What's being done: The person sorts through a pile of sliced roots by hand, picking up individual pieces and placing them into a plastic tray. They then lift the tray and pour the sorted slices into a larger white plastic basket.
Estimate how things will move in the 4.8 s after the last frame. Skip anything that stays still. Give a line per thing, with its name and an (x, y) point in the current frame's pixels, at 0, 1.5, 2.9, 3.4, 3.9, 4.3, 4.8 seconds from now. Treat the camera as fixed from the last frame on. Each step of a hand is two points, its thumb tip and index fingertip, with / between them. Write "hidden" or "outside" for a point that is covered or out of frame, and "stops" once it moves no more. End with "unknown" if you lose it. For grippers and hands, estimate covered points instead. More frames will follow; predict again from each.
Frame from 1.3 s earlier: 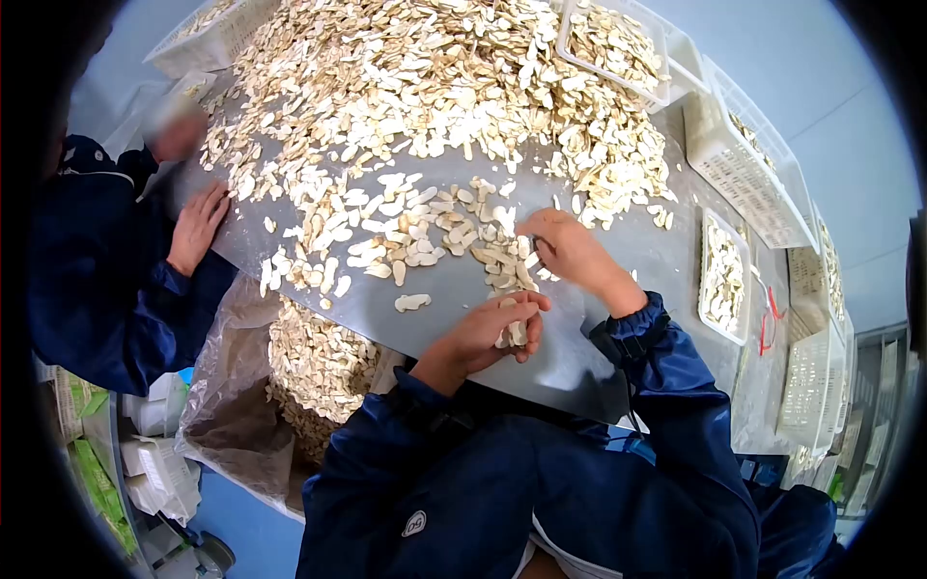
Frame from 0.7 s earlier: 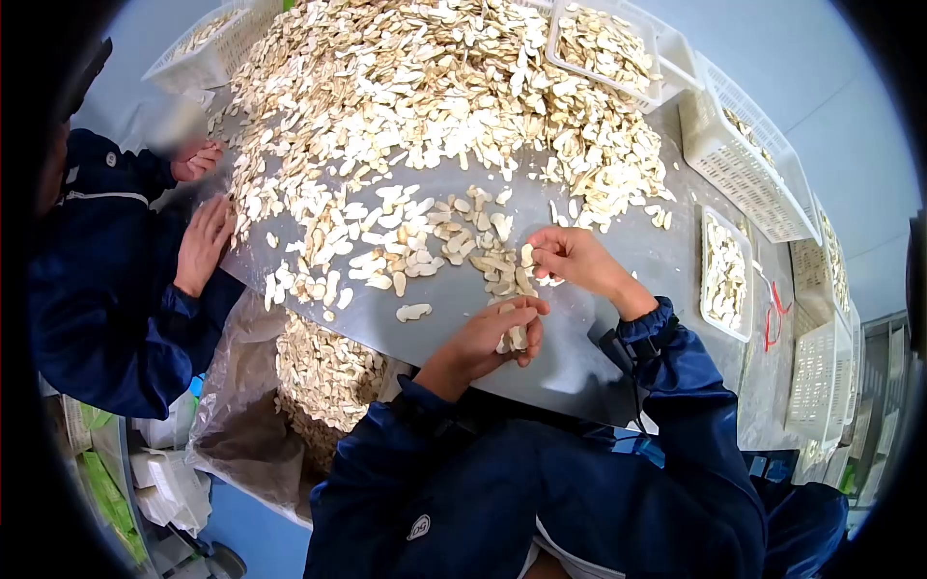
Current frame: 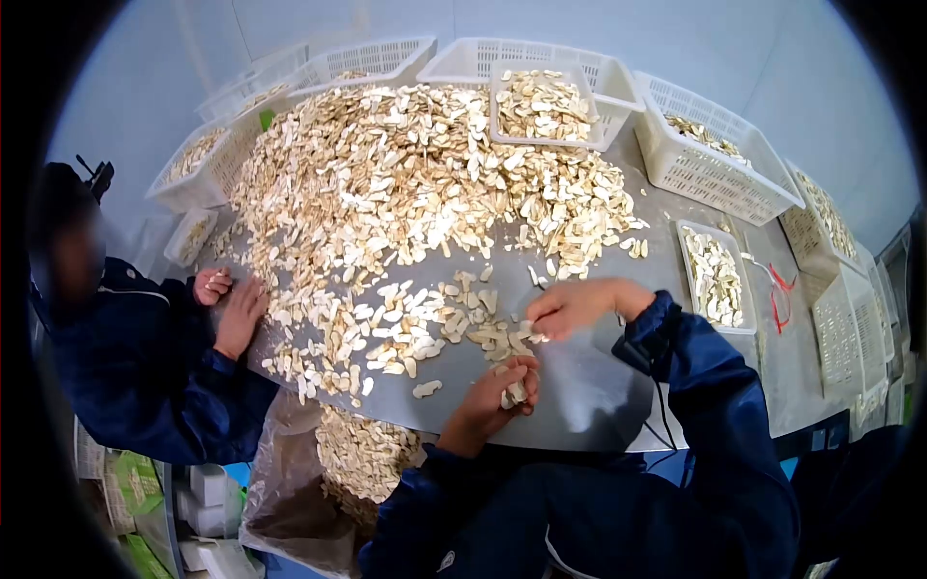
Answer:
right hand: (537, 329)/(550, 335) (532, 308)/(530, 300) (569, 269)/(569, 259) (544, 304)/(536, 294) (566, 279)/(559, 266) (551, 297)/(539, 289) (565, 303)/(558, 289)

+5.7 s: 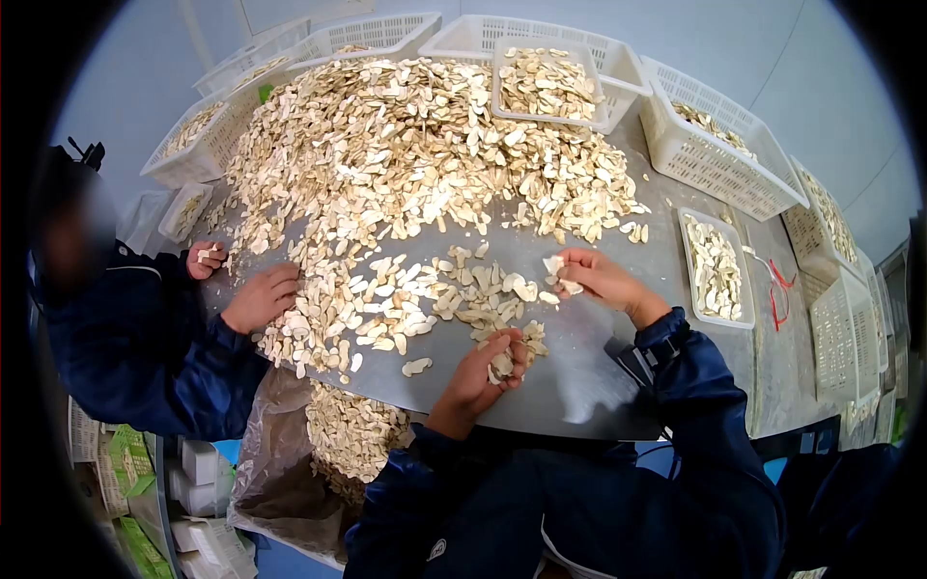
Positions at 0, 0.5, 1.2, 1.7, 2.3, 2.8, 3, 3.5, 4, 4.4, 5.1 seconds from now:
right hand: (559, 273)/(549, 270) (574, 259)/(558, 255) (538, 290)/(538, 269) (534, 292)/(526, 283) (560, 273)/(556, 262) (561, 288)/(553, 281) (538, 286)/(529, 281) (530, 286)/(526, 280) (512, 271)/(507, 267) (513, 260)/(517, 253) (530, 236)/(520, 243)

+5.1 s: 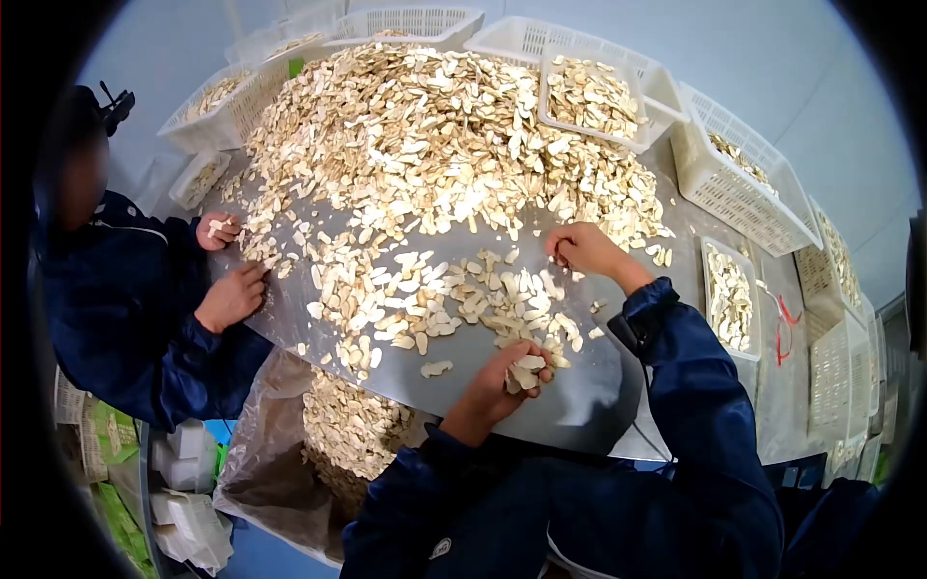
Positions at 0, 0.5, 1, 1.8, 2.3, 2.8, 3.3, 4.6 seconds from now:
right hand: (564, 248)/(554, 254) (589, 263)/(582, 264) (594, 306)/(592, 297) (595, 319)/(596, 307) (593, 323)/(596, 310) (588, 319)/(587, 306) (589, 324)/(590, 309) (574, 300)/(583, 298)

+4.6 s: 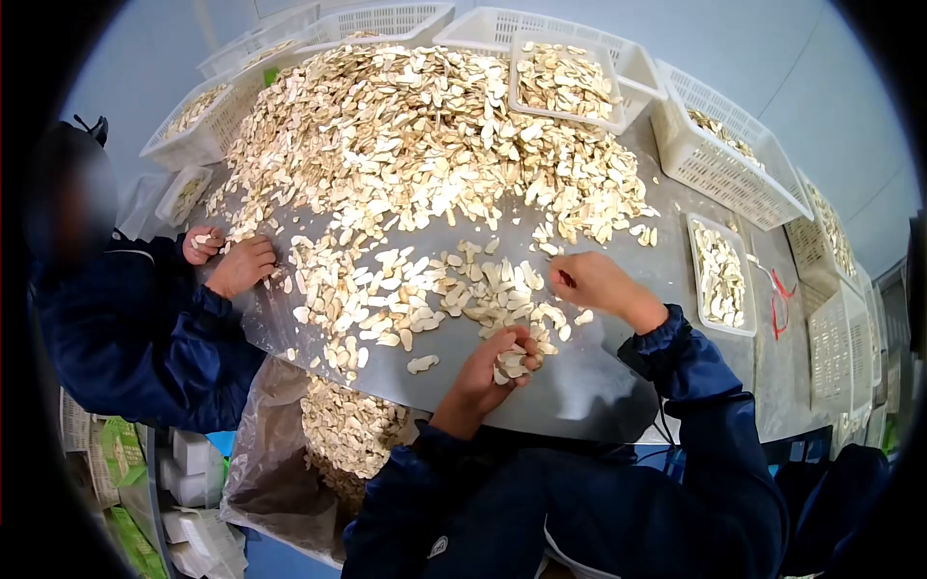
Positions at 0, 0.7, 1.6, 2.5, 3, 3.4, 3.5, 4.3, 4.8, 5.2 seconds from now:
right hand: (555, 286)/(565, 282) (561, 295)/(559, 283) (551, 259)/(550, 261) (565, 229)/(557, 226) (536, 252)/(536, 248) (542, 267)/(548, 261) (541, 274)/(545, 269) (510, 298)/(512, 290) (548, 231)/(548, 231) (565, 244)/(564, 239)

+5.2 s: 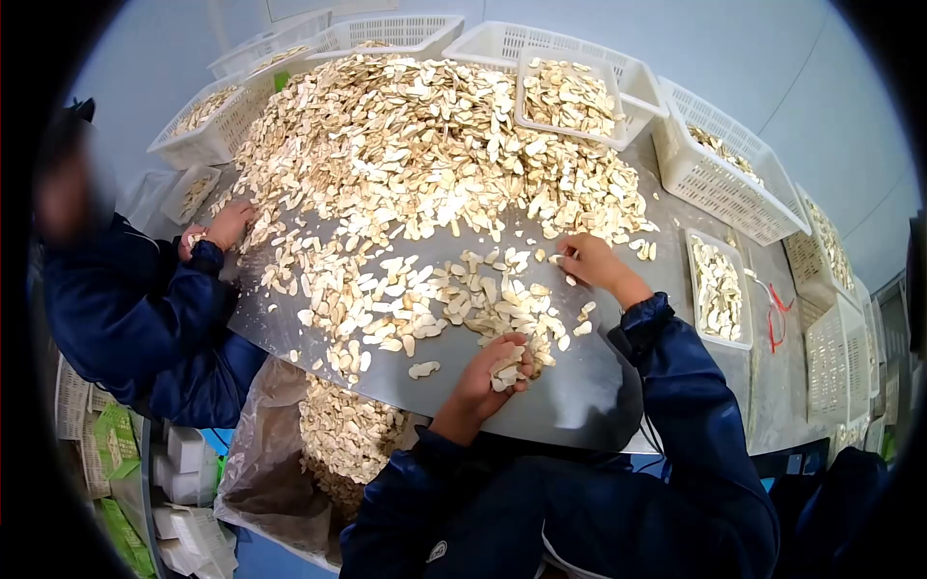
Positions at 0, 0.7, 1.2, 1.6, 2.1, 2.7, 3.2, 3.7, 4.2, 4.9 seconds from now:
right hand: (566, 256)/(565, 252) (549, 234)/(554, 229) (590, 222)/(593, 228) (566, 261)/(560, 256) (573, 261)/(567, 252) (547, 273)/(546, 261) (557, 269)/(560, 259) (558, 259)/(580, 269) (557, 276)/(564, 271) (541, 280)/(550, 272)

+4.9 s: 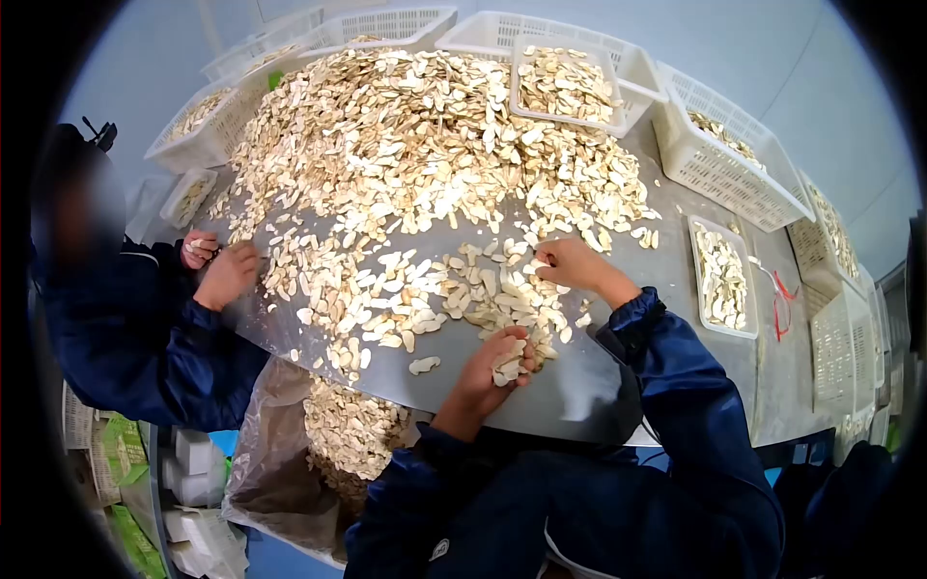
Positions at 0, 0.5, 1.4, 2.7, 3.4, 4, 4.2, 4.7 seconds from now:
handful of pale root slices: (508, 363) (502, 350) (688, 321) hidden hidden hidden hidden hidden
small bunch of pale root slices: (537, 263) (550, 289) hidden hidden hidden hidden hidden hidden
left hand: (509, 337)/(524, 333) (487, 323)/(507, 317) (549, 350)/(546, 332) (497, 365)/(497, 356) (496, 366)/(498, 360) (587, 416)/(603, 388) (583, 406)/(594, 383) (577, 402)/(588, 382)
right hand: (541, 271)/(550, 263) (568, 267)/(542, 264) (704, 306)/(697, 297) (544, 251)/(547, 250) (606, 281)/(601, 271) (610, 299)/(609, 270) (592, 272)/(585, 261) (689, 243)/(681, 239)

